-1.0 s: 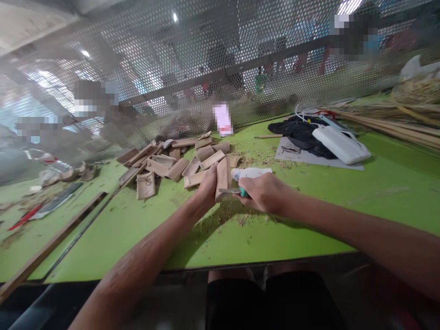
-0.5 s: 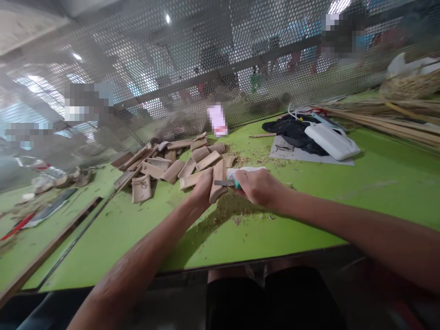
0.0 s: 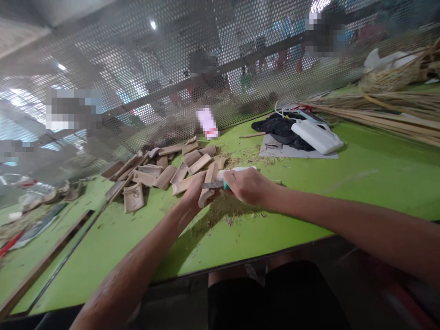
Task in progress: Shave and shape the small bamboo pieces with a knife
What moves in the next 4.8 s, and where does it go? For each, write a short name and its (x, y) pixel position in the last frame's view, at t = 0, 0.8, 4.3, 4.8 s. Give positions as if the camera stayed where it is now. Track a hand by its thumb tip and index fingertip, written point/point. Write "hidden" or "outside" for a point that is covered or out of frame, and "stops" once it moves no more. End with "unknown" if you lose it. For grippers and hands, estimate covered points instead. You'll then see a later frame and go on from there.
small curved bamboo piece: hidden (205, 185) hidden (209, 194)
knife with black and teal handle: (225, 185) (229, 181) (236, 168) (234, 184)
right hand: (223, 183)/(227, 181) (225, 179)/(229, 176) (229, 169)/(237, 167) (236, 189)/(239, 186)

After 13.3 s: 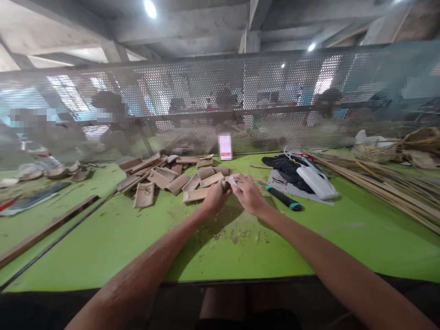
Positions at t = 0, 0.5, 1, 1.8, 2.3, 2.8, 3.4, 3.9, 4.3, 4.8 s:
small white sandpaper sheet: (234, 183) (234, 182) (237, 180) (240, 180) stops
right hand: (233, 184)/(227, 186) (234, 182)/(231, 191) (232, 181)/(230, 190) (235, 179)/(235, 190) (240, 183)/(237, 182) (241, 183)/(240, 184) (241, 178)/(243, 187) (238, 180)/(237, 186) (238, 182)/(238, 189) (239, 178)/(235, 183)

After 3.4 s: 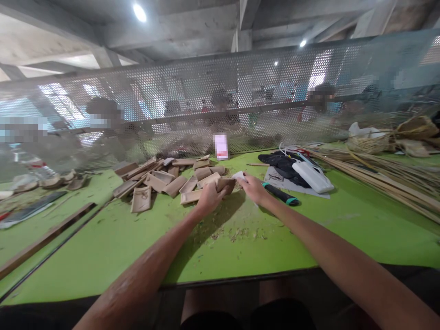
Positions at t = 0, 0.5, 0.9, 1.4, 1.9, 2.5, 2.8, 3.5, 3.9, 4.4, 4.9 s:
small white sandpaper sheet: (239, 177) (235, 178) (237, 180) (237, 177) (245, 186) (235, 179) (235, 178) hidden hidden hidden hidden
right hand: (238, 177)/(240, 186) (234, 179)/(233, 185) (234, 181)/(235, 188) (235, 177)/(232, 182) (238, 175)/(238, 182) (234, 182)/(236, 190) (237, 184)/(235, 189) (237, 185)/(231, 186) (236, 184)/(229, 182) (240, 184)/(234, 185) (236, 183)/(230, 184)

